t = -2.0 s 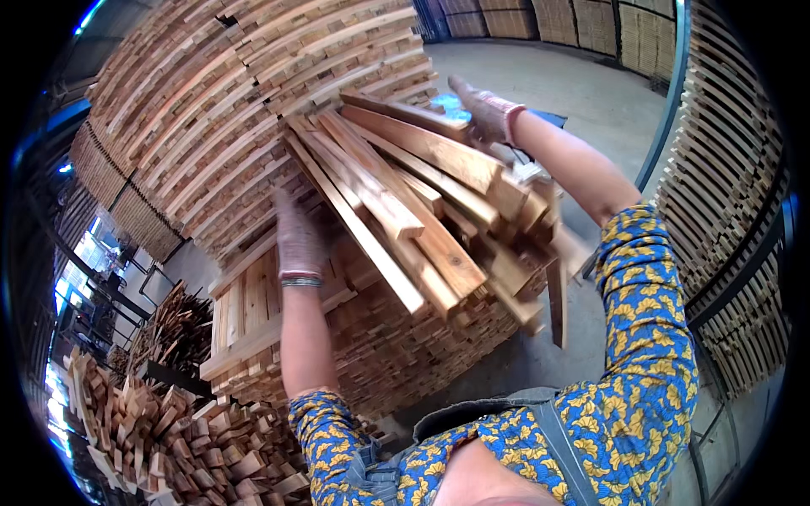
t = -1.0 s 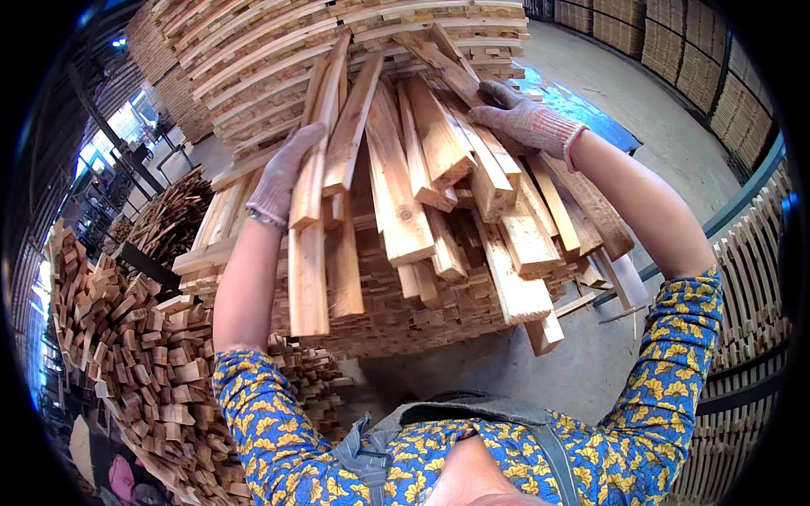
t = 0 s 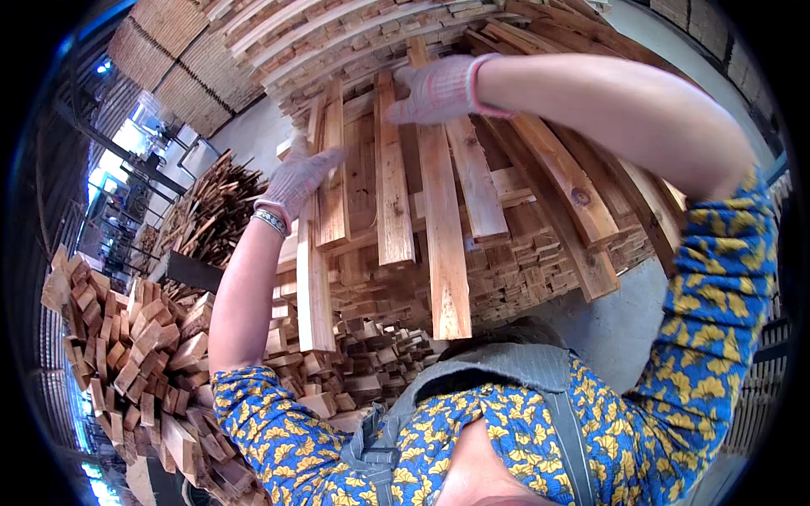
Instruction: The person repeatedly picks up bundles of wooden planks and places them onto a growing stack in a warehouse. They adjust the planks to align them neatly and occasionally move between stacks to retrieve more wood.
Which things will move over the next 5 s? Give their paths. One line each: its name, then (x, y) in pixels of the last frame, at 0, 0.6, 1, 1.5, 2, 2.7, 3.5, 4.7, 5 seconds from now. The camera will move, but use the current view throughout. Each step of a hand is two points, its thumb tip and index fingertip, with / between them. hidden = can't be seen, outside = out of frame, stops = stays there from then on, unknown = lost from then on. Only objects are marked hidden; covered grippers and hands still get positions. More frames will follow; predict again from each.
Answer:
pale narrow plank: (313, 247) (318, 200) (307, 199) (303, 212) (321, 201) (294, 208) (279, 242) (283, 203) (280, 206)
short tan plank: (392, 171) (392, 171) (392, 171) (392, 171) (405, 158) (320, 186) (307, 216) (298, 200) (298, 200)
long tan plank: (440, 202) (452, 200) (503, 184) (574, 134) (574, 134) (574, 134) (574, 134) (491, 213) (393, 223)
left hand: (342, 151)/(304, 138) (323, 129)/(305, 113) (335, 146)/(316, 122) (321, 159)/(305, 151) (315, 143)/(321, 151) (299, 153)/(304, 161) (290, 170)/(287, 180) (275, 162)/(268, 164) (288, 156)/(283, 154)
right hand: (392, 119)/(400, 76) (436, 136)/(430, 124) (481, 96)/(468, 86) (449, 148)/(441, 121) (399, 144)/(385, 128) (333, 185)/(325, 175) (322, 217)/(317, 201) (381, 107)/(394, 88) (337, 144)/(349, 112)

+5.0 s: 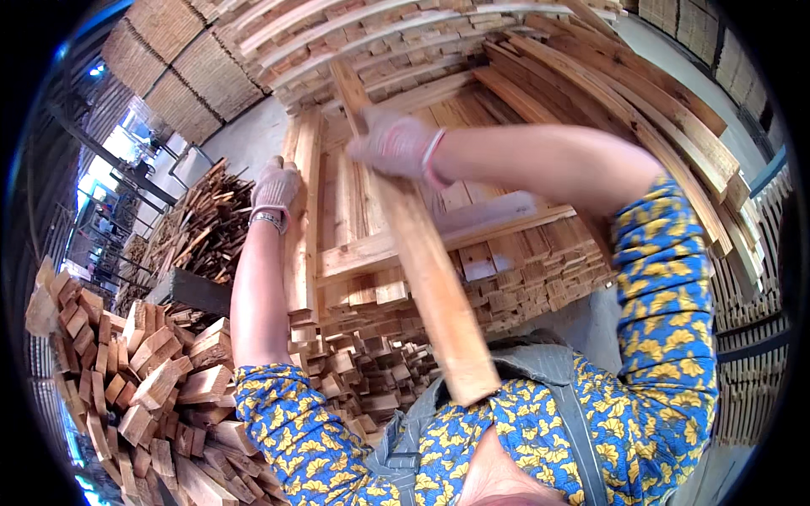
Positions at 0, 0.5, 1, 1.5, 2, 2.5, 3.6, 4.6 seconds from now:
long tan plank: (411, 234) (328, 264) (285, 288) (283, 279) (298, 273) (274, 271) (292, 279) (263, 249)
plank with dark round knot: (604, 186) (604, 186) (604, 186) (578, 185) (453, 207) (323, 219) stops
plain light plank: hidden hidden hidden hidden hidden hidden (546, 154) (352, 215)
left hand: (301, 161)/(294, 159) (255, 141)/(271, 155) (287, 169)/(278, 179) (291, 171)/(288, 170) (288, 169)/(289, 168) (279, 180)/(279, 171) (302, 163)/(284, 166) (283, 172)/(286, 163)
right hand: (365, 150)/(374, 116) (289, 191)/(296, 158) (417, 126)/(430, 116) (525, 135)/(523, 103) (385, 140)/(392, 127) (444, 137)/(432, 106) (465, 105)/(459, 82) (550, 113)/(560, 99)

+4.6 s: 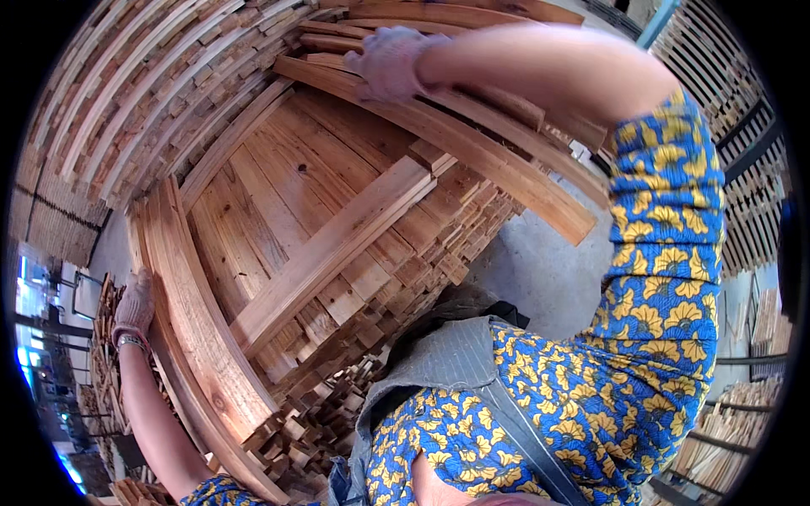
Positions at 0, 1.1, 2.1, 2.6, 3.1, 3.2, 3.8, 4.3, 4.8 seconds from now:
long tan plank: (171, 367) (185, 370) (195, 379) (196, 381) (189, 377) (186, 372) (186, 371) (195, 386) (187, 391)
long plank with small knot: hidden (486, 110) (440, 95) (322, 235) (250, 321) (250, 318) (264, 266) (248, 279) (248, 279)
long wide plank: (449, 133) (449, 133) (449, 133) (449, 133) (449, 133) (449, 133) (449, 133) (415, 124) (267, 343)
left hand: (146, 285)/(144, 274) (149, 278)/(147, 280) (151, 268)/(150, 272) (149, 270)/(143, 278) (150, 264)/(143, 276) (150, 268)/(145, 275) (154, 260)/(139, 273) (151, 258)/(146, 275) (121, 274)/(140, 291)
right hand: (353, 97)/(362, 76) (388, 75)/(364, 48) (384, 55)/(368, 35) (235, 157)/(235, 154) (197, 245)/(199, 223) (176, 248)/(194, 225) (213, 198)/(212, 192) (378, 109)/(362, 82) (145, 264)/(148, 262)

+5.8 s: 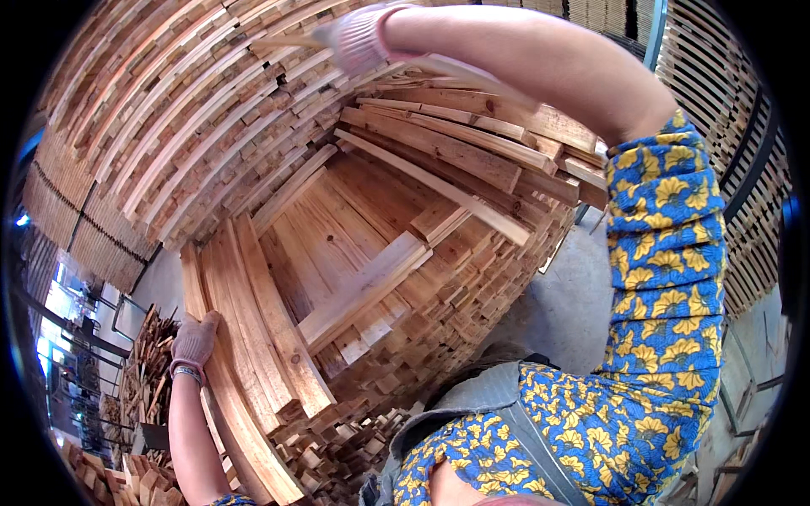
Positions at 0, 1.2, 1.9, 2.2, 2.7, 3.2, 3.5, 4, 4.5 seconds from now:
long wide plank: (228, 392) (242, 405) (248, 403) (245, 410) (245, 399) (233, 389) (238, 392) (239, 404) (247, 396)
pair of light planks: hidden (416, 231) (272, 340) (271, 343) (268, 339) (277, 315) (254, 336) stops
dark knotted plank: hidden hidden hidden hidden hidden (440, 103) (437, 108) (359, 153) (328, 272)
right hand: (346, 71)/(341, 67) (393, 184)/(377, 153) (282, 294)/(275, 281) (253, 292)/(251, 263) (256, 292)/(250, 275) (255, 264)/(266, 241) (407, 131)/(397, 90) (350, 163)/(332, 147) (300, 259)/(299, 249)

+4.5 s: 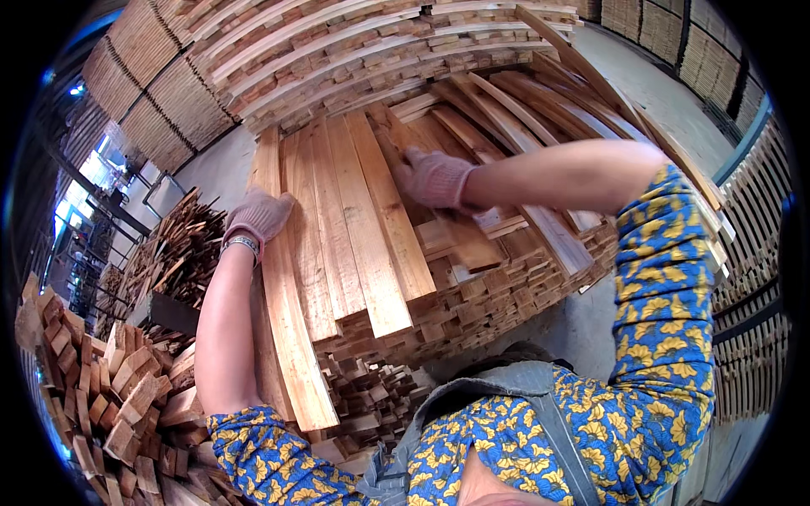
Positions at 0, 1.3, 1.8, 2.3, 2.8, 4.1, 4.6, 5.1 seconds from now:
long wide plank: (283, 297) (285, 292) (272, 304) (284, 291) (280, 294) (273, 291) (264, 289) (261, 292)
dark knotted plank: (437, 196) (388, 198) stops
smooth light plank: hidden (530, 125) (427, 209) (419, 196) (415, 202) (419, 196) stops
reddish grained plank: hidden (482, 238) (482, 238) (482, 238) hidden (527, 189) (450, 182) (450, 190)
right hand: (401, 177)/(400, 168) (505, 119)/(510, 92) (397, 165)/(400, 155) (397, 152)/(397, 143) (384, 172)/(387, 161) (471, 161)/(473, 121) (391, 149)/(405, 132) (555, 135)/(538, 110)

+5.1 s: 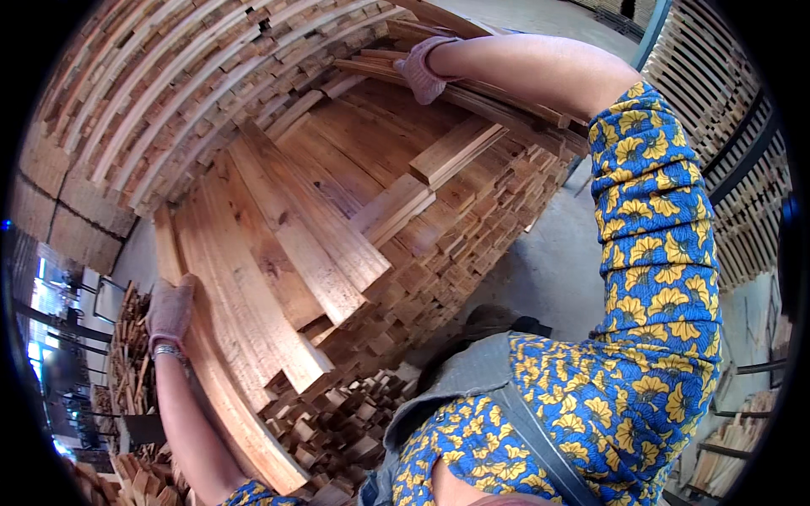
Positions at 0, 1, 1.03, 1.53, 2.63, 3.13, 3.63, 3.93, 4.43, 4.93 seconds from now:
long wide plank: (209, 373) (227, 369) (229, 371) (226, 362) (200, 361) (205, 367) (206, 367) (212, 356) (214, 370) (207, 367)
pair of reddish planks: hidden (431, 103) (424, 102) (326, 175) (346, 172) stops
pair of narrow brown planks: (441, 14) (441, 14) (441, 14) (441, 14) (441, 14) (443, 22) outside outside (413, 105) (380, 144)
right hand: (427, 96)/(402, 77) (402, 107)/(379, 67) (397, 103)/(376, 63) (309, 167)/(277, 147) (300, 146)/(305, 127) (452, 29)/(443, 9) outside (358, 52)/(366, 23) (406, 113)/(413, 93) (359, 150)/(361, 138)

